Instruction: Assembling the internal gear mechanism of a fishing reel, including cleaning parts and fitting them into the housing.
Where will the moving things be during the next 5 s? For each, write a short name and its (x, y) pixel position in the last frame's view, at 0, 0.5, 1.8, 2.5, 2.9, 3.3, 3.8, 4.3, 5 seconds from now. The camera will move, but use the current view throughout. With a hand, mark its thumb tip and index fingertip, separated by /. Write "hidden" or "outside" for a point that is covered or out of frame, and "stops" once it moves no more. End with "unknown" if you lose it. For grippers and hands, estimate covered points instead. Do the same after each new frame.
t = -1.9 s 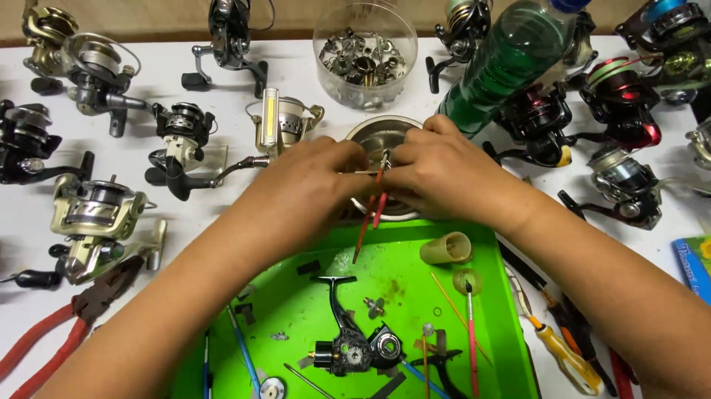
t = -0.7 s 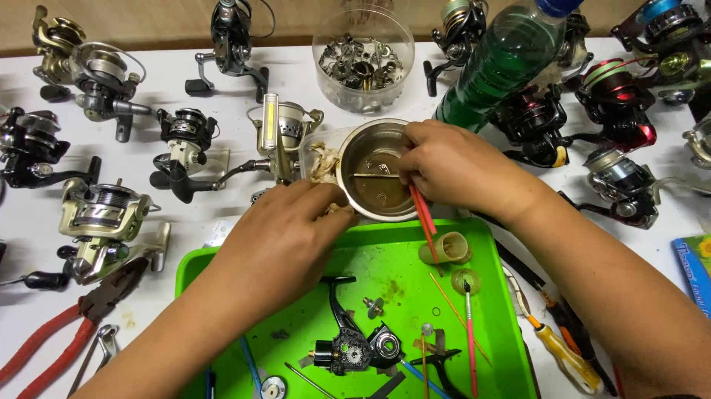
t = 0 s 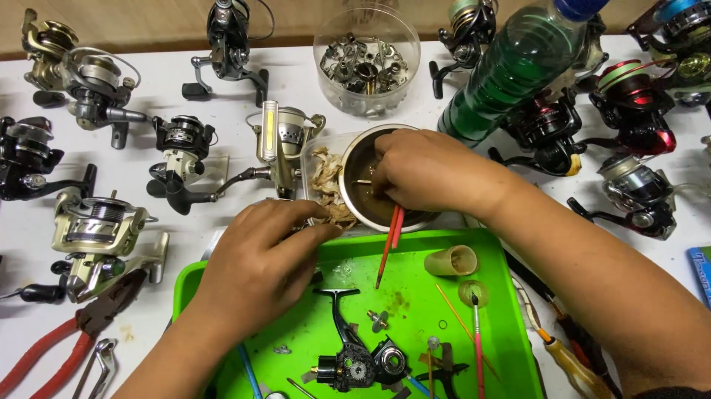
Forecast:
right hand: (391, 188)/(378, 196) (378, 192)/(376, 182) (388, 180)/(390, 177) (386, 177)/(371, 178) (390, 182)/(373, 176) (399, 170)/(398, 166) (401, 175)/(404, 165) (382, 166)/(397, 163) (388, 167)/(394, 165)

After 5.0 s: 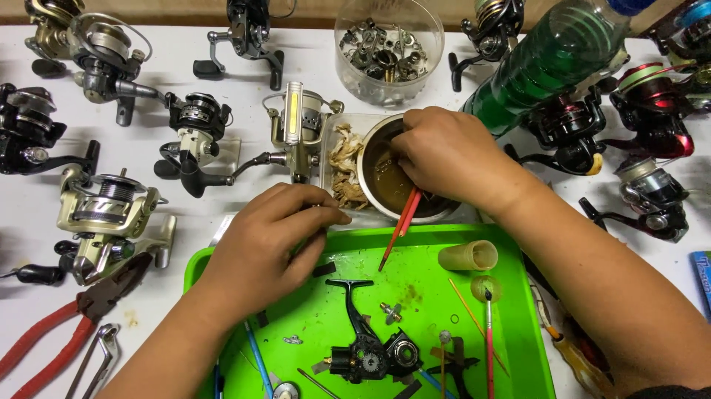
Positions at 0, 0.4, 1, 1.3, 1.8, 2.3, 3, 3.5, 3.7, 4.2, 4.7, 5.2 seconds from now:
stained crumpled tissue: hidden hidden hidden hidden hidden hidden hidden (347, 158) (348, 155) (368, 143) (381, 151) (393, 149)
tiny metal reel part: hidden hidden hidden hidden hidden (412, 136) (395, 148) (351, 107) (345, 99) (349, 109) (369, 129) (383, 133)
left hand: (318, 229)/(344, 220) (318, 230)/(344, 219) (318, 230)/(343, 218) (317, 231)/(342, 217) (327, 222)/(345, 201) (407, 149)/(414, 132) (388, 154)/(398, 139) (349, 120)/(349, 95) (344, 112)/(345, 88) (344, 116)/(345, 85) (363, 142)/(343, 55) (377, 152)/(374, 98)
right hand: (405, 158)/(411, 156) (396, 165)/(403, 161) (395, 151)/(406, 147) (396, 152)/(398, 148) (400, 155)/(402, 154) (413, 152)/(403, 150) (415, 181)/(411, 172) (356, 199)/(357, 187) (351, 174)/(364, 154) (370, 120)/(363, 108) (376, 134)/(367, 110) (394, 141)/(390, 124)

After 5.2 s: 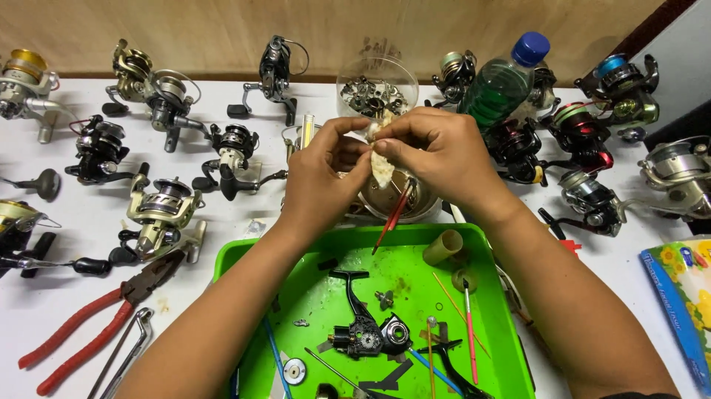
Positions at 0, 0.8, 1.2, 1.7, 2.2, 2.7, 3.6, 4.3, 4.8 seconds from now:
stained crumpled tissue: (380, 153) (370, 124) (375, 144) (369, 143) (369, 146) (365, 137) (368, 139) (360, 131) (357, 126)
left hand: (369, 158)/(366, 119) (363, 144)/(364, 130) (366, 144)/(362, 120) (370, 149)/(368, 131) (362, 144)/(358, 128) (362, 147)/(364, 131) (360, 147)/(360, 133) (363, 138)/(356, 120) (361, 139)/(353, 123)
right hand: (380, 145)/(377, 134) (375, 152)/(368, 131) (383, 135)/(371, 127) (377, 132)/(369, 131) (377, 139)/(365, 128) (376, 144)/(370, 131) (380, 152)/(366, 142) (375, 141)/(369, 120) (374, 131)/(371, 121)

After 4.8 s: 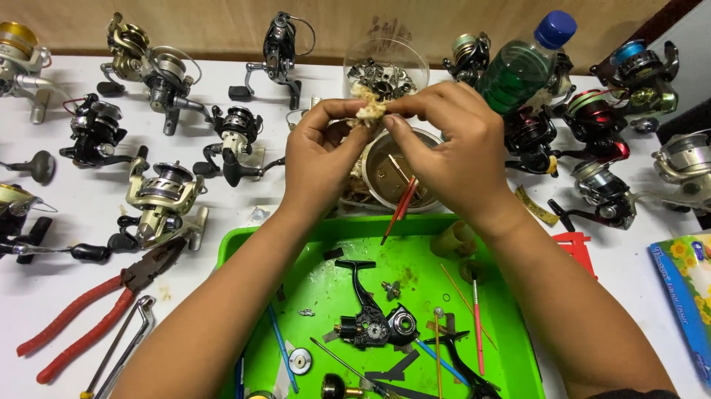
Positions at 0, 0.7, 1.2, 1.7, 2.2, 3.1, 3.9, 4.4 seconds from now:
stained crumpled tissue: (370, 109) (383, 129) (391, 136) (356, 98) (340, 91) (355, 104) (396, 137) (338, 143)
tiny metal reel part: hidden (400, 120) (418, 115) hidden hidden hidden hidden hidden
left hand: (372, 123)/(365, 106) (379, 125)/(377, 103) (378, 130)/(376, 114) (334, 101)/(334, 89) (311, 95)/(310, 92) (328, 103)/(325, 98) (384, 134)/(380, 100) (329, 97)/(333, 83)
right hand: (389, 114)/(387, 104) (406, 116)/(403, 122) (430, 107)/(430, 112) (328, 261)/(348, 261) (295, 254)/(297, 261) (282, 313)/(298, 316) (404, 149)/(395, 134) (351, 137)/(349, 136)

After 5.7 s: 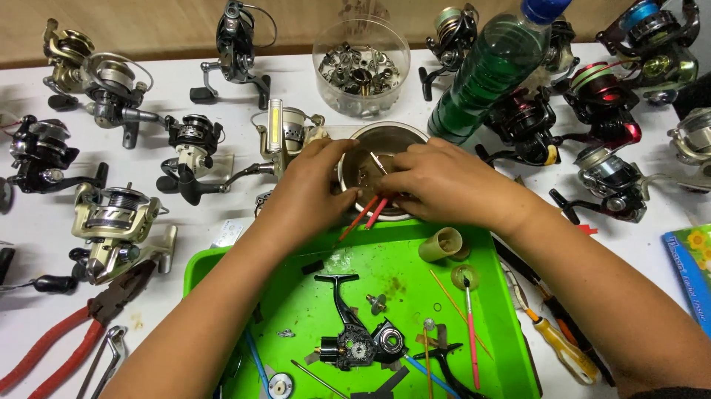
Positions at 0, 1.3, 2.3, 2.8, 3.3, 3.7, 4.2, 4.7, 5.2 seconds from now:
pink-handled small paintbrush: (379, 209) (407, 166) (396, 129) (378, 122) stops
left hand: (356, 195)/(356, 143) (344, 173)/(352, 141) (347, 172)/(355, 145) (342, 169)/(349, 144) stops
right hand: (397, 205)/(390, 197) (400, 173)/(394, 169) (404, 147)/(397, 100) (375, 174)/(388, 169) (375, 172)/(383, 167) (372, 164)/(376, 160) (379, 160)/(385, 158) (383, 152)/(391, 151) (376, 157)/(383, 155)

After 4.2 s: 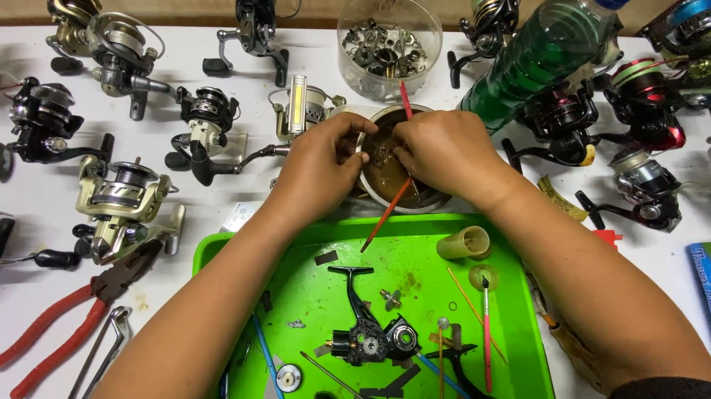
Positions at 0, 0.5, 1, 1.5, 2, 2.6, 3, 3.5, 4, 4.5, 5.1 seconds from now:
pink-handled small paintbrush: (408, 107) (407, 103) (408, 104) (408, 104) (408, 103) (407, 103) (403, 107) (410, 129) stops
tiny metal screw-like part: hidden hidden hidden hidden hidden hidden (404, 132) (398, 140) (394, 146) (390, 111) (352, 225)
left hand: (363, 157)/(372, 131) (363, 157)/(373, 131) (364, 157)/(374, 131) (364, 158)/(374, 131) (364, 157)/(374, 130) (363, 156)/(374, 131) (367, 158)/(379, 131) (390, 150)/(394, 144) (389, 147)/(392, 152) (383, 113)/(376, 131) (352, 234)/(349, 223)
right hand: (403, 150)/(409, 147) (408, 141)/(417, 141) (400, 146)/(408, 145) (400, 149)/(405, 147) (406, 144)/(407, 139) (408, 144)/(411, 140) (419, 134)/(415, 133) (407, 144)/(404, 150) (440, 155)/(430, 143) (437, 274)/(434, 245) (362, 379)/(342, 321)

